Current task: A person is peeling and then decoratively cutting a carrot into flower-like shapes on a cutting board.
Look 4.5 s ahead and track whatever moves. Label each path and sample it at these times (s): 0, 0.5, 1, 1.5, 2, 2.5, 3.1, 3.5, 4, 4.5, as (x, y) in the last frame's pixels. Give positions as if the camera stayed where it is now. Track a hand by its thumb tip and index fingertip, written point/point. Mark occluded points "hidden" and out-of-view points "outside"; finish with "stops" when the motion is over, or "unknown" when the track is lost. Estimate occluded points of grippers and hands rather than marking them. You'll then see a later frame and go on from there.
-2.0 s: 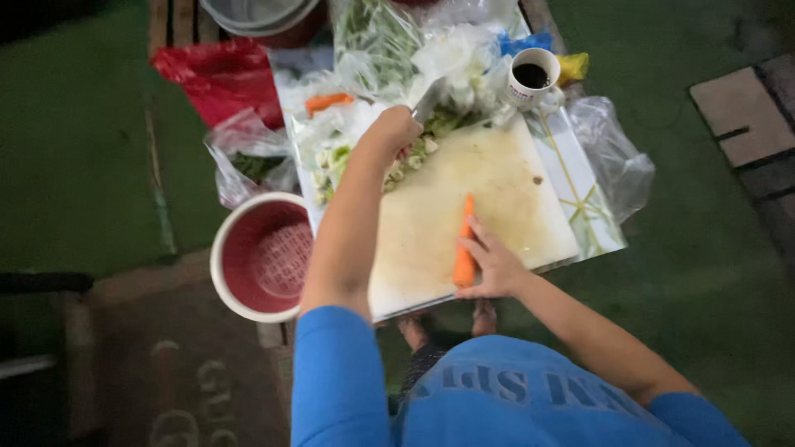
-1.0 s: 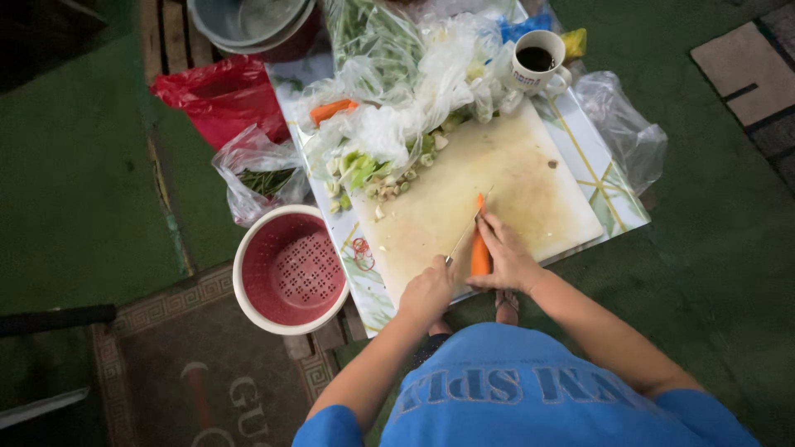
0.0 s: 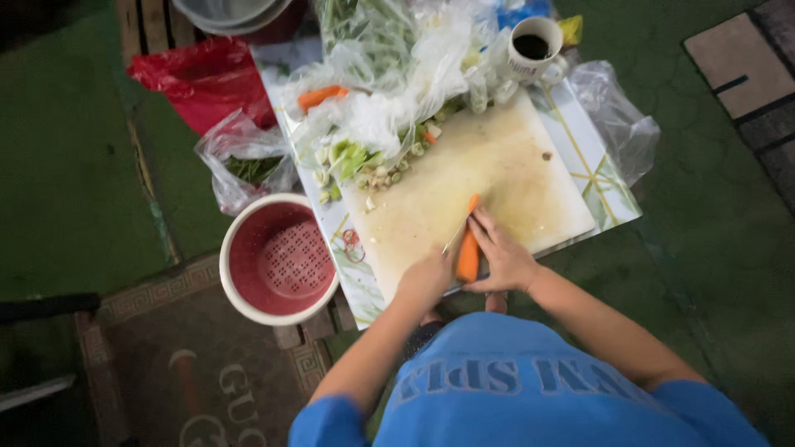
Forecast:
kitchen knife with yellow handle: (455, 236) (463, 216) (457, 229) (447, 247) (454, 233) (464, 221) (452, 248) (461, 233) (458, 245) (462, 242)
peeled carrot: (468, 246) (469, 246) (469, 246) (469, 247) (471, 244) (472, 240) (467, 225) (464, 217) (457, 211) (454, 214)
left hand: (454, 258)/(447, 261) (456, 243)/(445, 249) (454, 247)/(445, 253) (442, 271)/(430, 277) (450, 253)/(439, 259) (458, 244)/(444, 249) (447, 271)/(434, 274) (453, 259)/(441, 263) (453, 267)/(440, 269) (459, 263)/(447, 268)
right hand: (461, 293)/(466, 216) (464, 290)/(466, 223) (463, 286)/(466, 224) (462, 279)/(467, 224) (464, 275)/(467, 224) (465, 267)/(468, 227) (467, 257)/(473, 225) (474, 251)/(475, 224) stops

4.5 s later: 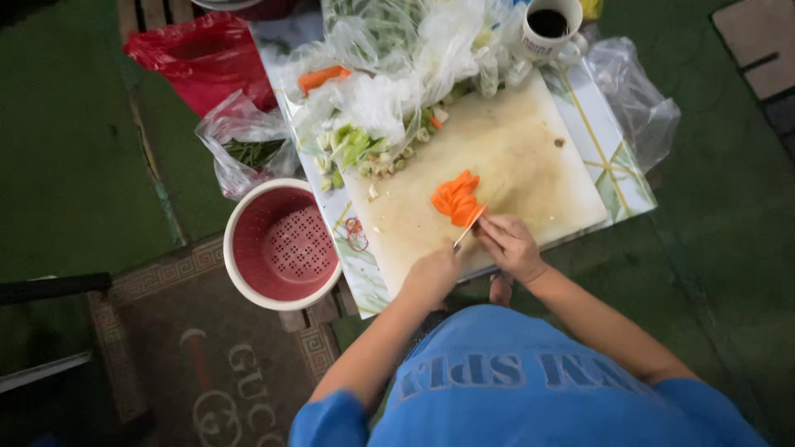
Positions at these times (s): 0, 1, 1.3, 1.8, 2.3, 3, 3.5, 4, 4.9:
kitchen knife with yellow handle: (467, 231) (478, 216) (476, 225) (477, 227) (483, 208) (438, 216) (426, 219) stops
left hand: (463, 253)/(450, 257) (468, 243)/(455, 249) (466, 252)/(455, 257) (469, 253)/(454, 258) (473, 236)/(458, 240) (430, 251)/(425, 248) (417, 256)/(414, 253) (413, 261)/(411, 258) (420, 262)/(416, 259)
right hand: (477, 235)/(478, 219) (481, 234)/(477, 223) (486, 232)/(483, 223) (489, 231)/(485, 226) (483, 229)/(484, 223) (489, 214)/(488, 203) (487, 211)/(491, 191) (488, 203)/(483, 172) (463, 225)/(462, 206)

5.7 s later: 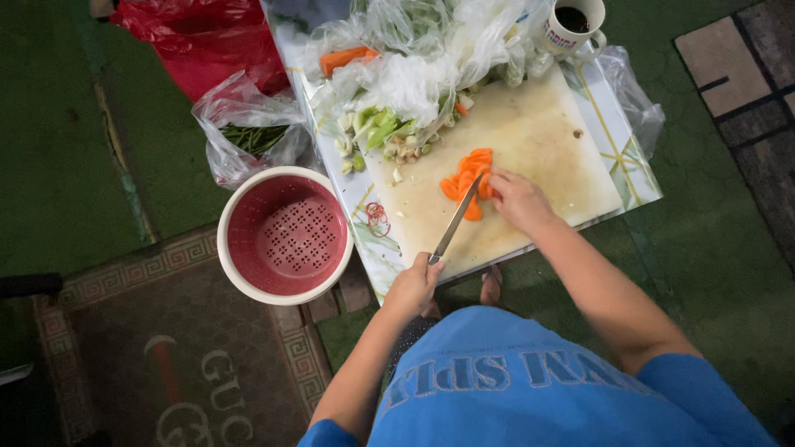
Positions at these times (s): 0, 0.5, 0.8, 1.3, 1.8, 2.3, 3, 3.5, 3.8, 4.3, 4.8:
kitchen knife with yellow handle: (450, 230) (467, 225) (478, 218) (483, 217) (507, 222) (509, 203) (511, 205) (512, 206) (516, 203) (517, 203) (491, 241)
small bunch of carrot pieces: hidden (509, 207) (505, 202) (515, 202) (512, 202) (512, 201) (503, 195) (505, 198) (506, 196) stops
left hand: (443, 263)/(433, 265) (459, 254)/(449, 257) (477, 245)/(466, 254) (483, 247)/(472, 256) (507, 246)/(492, 255) (504, 229)/(488, 235) (508, 231)/(495, 241) (510, 235)/(496, 239) (511, 232)/(495, 239) (512, 230)/(495, 233) (474, 286)/(462, 285)
right hand: (490, 200)/(488, 186) (510, 219)/(503, 202) (508, 224)/(493, 203) (529, 202)/(533, 182) (522, 204)/(519, 197) (523, 205)/(522, 197) (521, 209)/(520, 202) (524, 210)/(524, 203) (525, 209)/(526, 204) (524, 210)/(524, 204) (510, 199)/(499, 193)

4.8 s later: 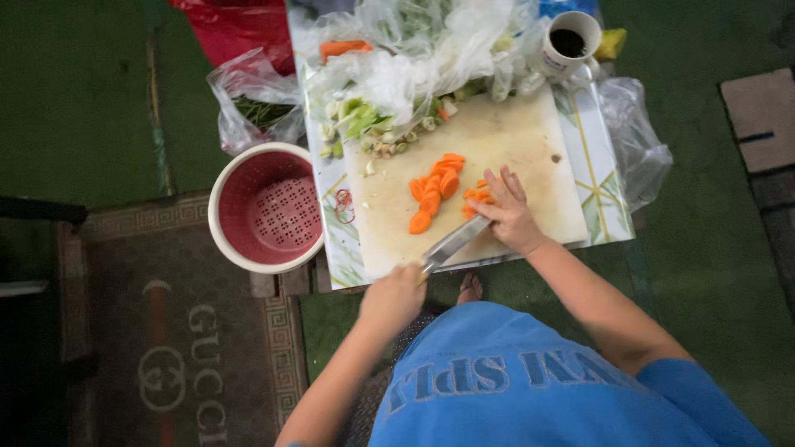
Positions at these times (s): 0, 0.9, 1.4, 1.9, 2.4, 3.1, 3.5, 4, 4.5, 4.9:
kitchen knife with yellow handle: (448, 245) (488, 246) (324, 253) (276, 275) (265, 252) (351, 241) (452, 227) (462, 230) (475, 213) (481, 211)
small bunch of carrot pieces: (478, 200) (503, 191) (328, 195) (301, 238) (293, 230) stops
left hand: (422, 284)/(413, 282) (491, 267)/(481, 268) (334, 274)/(332, 284) (278, 304)/(284, 318) (274, 274)/(281, 286) (370, 274)/(381, 278) (451, 266)/(442, 270) (455, 260)/(441, 267) (467, 240)/(451, 246) (474, 240)/(460, 245)
right hand: (477, 208)/(466, 200) (494, 191)/(500, 175) (301, 194)/(300, 184) (317, 218)/(320, 220) (289, 195)/(288, 198) (453, 191)/(447, 178) (472, 218)/(474, 219) (487, 224)/(477, 219) stops

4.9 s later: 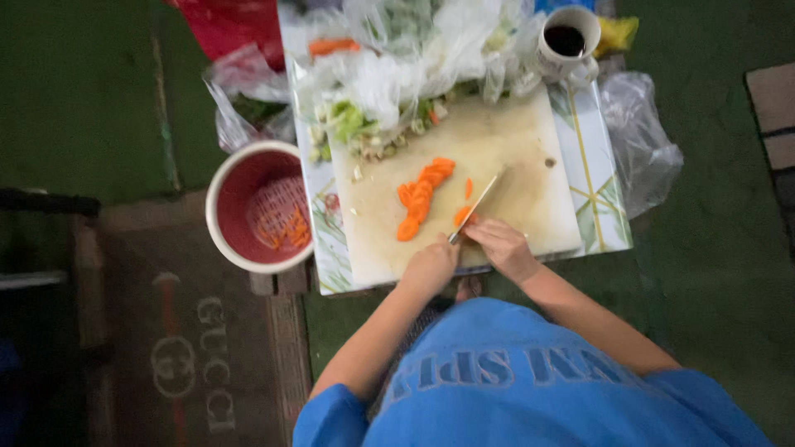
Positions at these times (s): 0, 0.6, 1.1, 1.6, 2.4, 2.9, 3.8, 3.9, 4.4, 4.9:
kitchen knife with yellow handle: (467, 217) (465, 229) (467, 228) (447, 243) (346, 239) (447, 258) (450, 234) (453, 238) (460, 234) (470, 220)
left hand: (459, 248)/(446, 252) (458, 257)/(443, 265) (459, 256)/(442, 261) (422, 270)/(420, 263) (334, 283)/(332, 273) (420, 282)/(415, 276) (440, 262)/(429, 262) (442, 268)/(428, 270) (447, 265)/(434, 265) (459, 249)/(445, 250)
right hand: (475, 230)/(463, 231) (474, 232)/(464, 235) (476, 233)/(466, 236) (469, 217)/(461, 219) (413, 229)/(422, 196) (529, 184)/(548, 171) (470, 235)/(465, 227) (471, 235)/(464, 230) (479, 235)/(467, 230) (478, 236)/(466, 231)

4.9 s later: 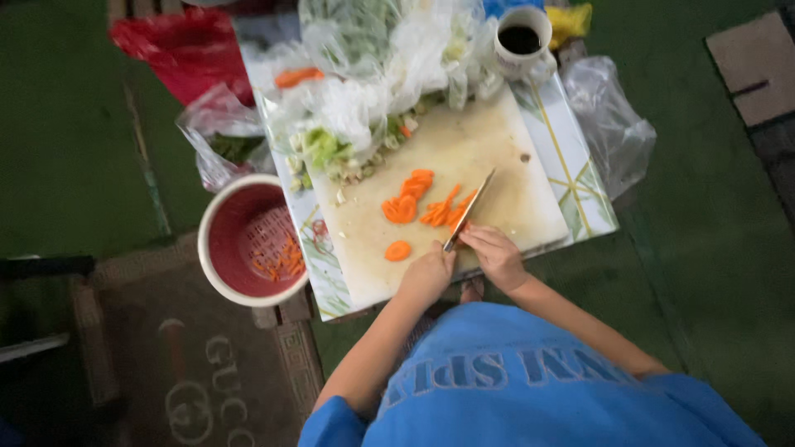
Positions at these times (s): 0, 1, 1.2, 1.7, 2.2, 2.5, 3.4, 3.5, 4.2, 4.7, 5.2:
kitchen knife with yellow handle: (461, 223) (405, 207) (394, 210) (385, 211) (422, 231) (444, 228) (456, 230) (461, 222) (466, 223) (471, 226) (422, 250)
left hand: (455, 253)/(442, 256) (396, 250)/(388, 246) (382, 252)/(377, 248) (369, 253)/(366, 248) (409, 260)/(402, 256) (429, 255)/(423, 256) (450, 258)/(437, 262) (454, 248)/(441, 252) (457, 251)/(442, 255) (457, 256)/(441, 259) (402, 285)/(397, 284)
right hand: (471, 239)/(458, 235) (403, 245)/(398, 247) (412, 256)/(411, 235) (406, 213)/(403, 185) (512, 170)/(522, 156) (483, 223)/(479, 221) (471, 238)/(459, 236) (475, 239)/(460, 236) (476, 242)/(462, 238) (474, 240)/(463, 241) (438, 259)/(431, 214)

